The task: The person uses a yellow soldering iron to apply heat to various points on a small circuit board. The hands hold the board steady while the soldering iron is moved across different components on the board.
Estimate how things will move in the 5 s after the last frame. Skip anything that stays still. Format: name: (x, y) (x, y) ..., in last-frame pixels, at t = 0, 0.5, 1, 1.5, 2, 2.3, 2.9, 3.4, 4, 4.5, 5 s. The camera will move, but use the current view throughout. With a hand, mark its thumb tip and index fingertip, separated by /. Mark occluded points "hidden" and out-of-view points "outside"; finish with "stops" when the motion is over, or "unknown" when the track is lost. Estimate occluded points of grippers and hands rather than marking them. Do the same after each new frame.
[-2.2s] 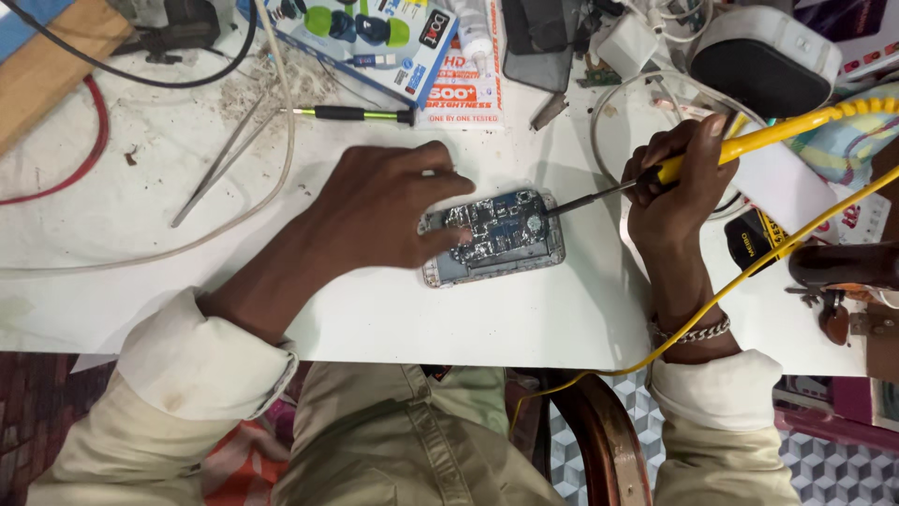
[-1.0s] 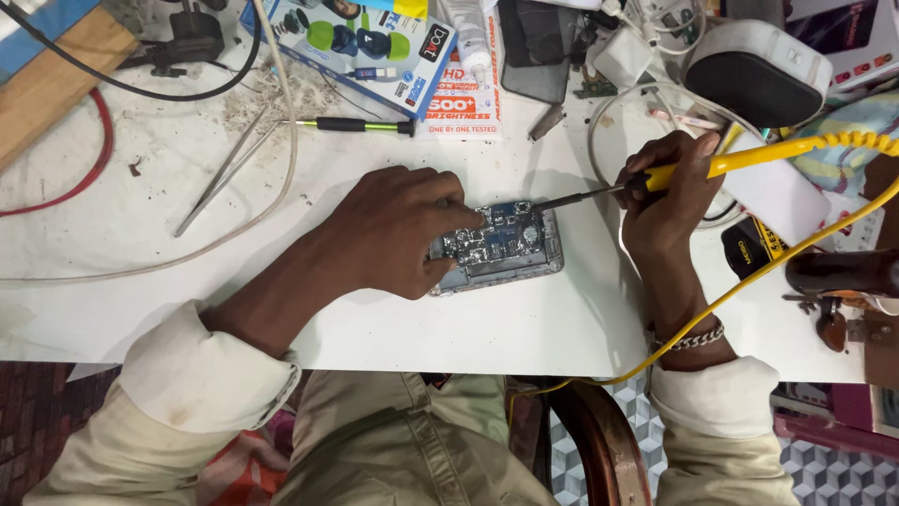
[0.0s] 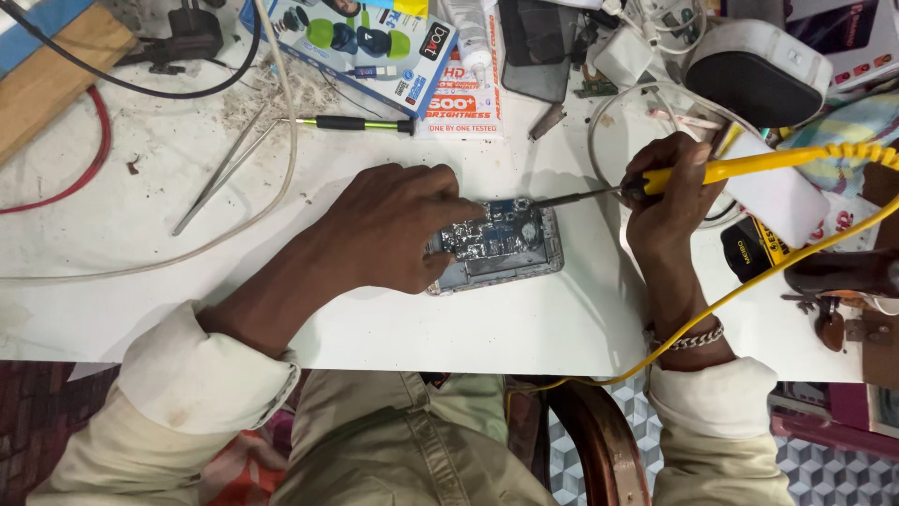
left hand: (437, 264)/(476, 214) (438, 259)/(472, 214) (452, 265)/(471, 211) stops
right hand: (706, 151)/(642, 172) (710, 149)/(649, 168) (682, 162)/(630, 179) (681, 161)/(631, 179) (726, 173)/(645, 183) (720, 172)/(640, 181) (713, 159)/(644, 174) (702, 152)/(642, 174) stops

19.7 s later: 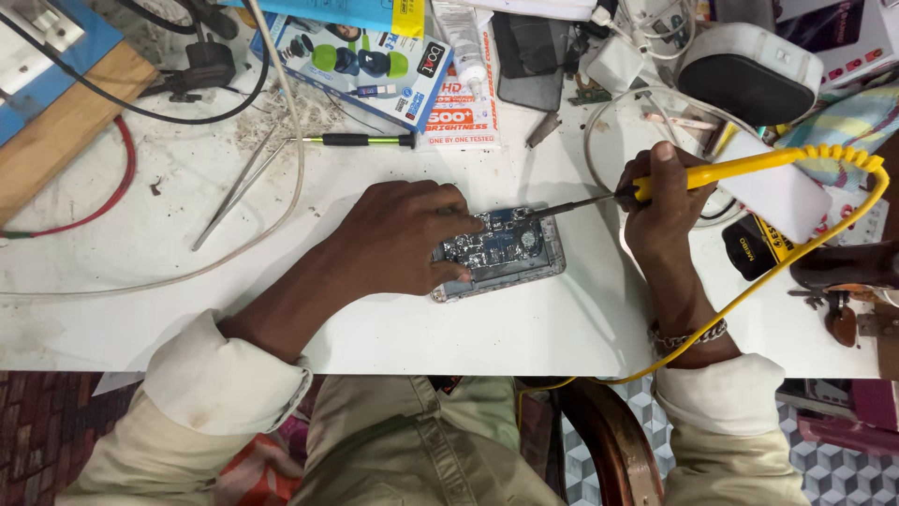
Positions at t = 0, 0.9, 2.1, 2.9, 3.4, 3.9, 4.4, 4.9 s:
right hand: (665, 143)/(636, 189) (662, 146)/(643, 190) (663, 142)/(642, 171) (660, 133)/(642, 168) (656, 131)/(638, 165) (659, 139)/(638, 171) stops

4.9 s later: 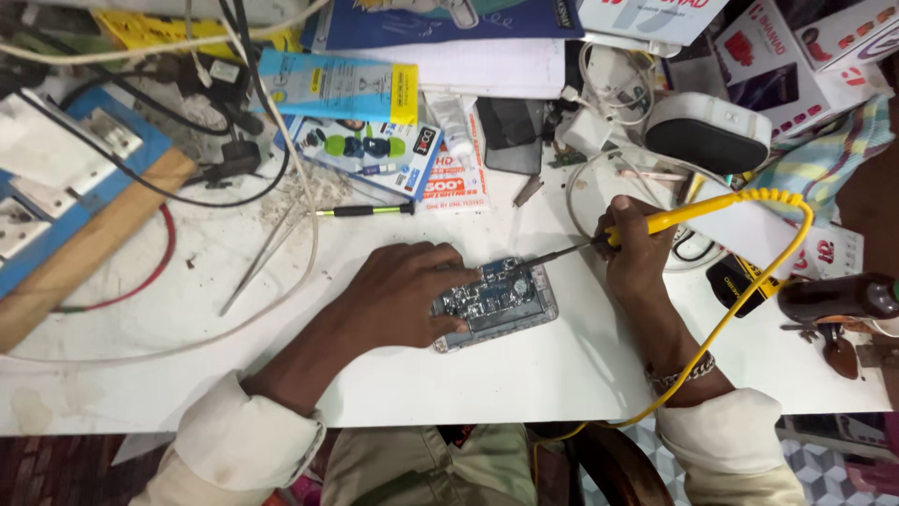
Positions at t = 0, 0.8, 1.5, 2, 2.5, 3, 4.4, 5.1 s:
small blue circuit board: (486, 291) (491, 283) (491, 266) stops
left hand: (459, 337)/(472, 279) (468, 335)/(487, 269) (483, 303)/(482, 251) (470, 286)/(475, 252) (476, 293)/(480, 242) (471, 300)/(480, 245) (465, 297)/(480, 237) (464, 305)/(477, 242)

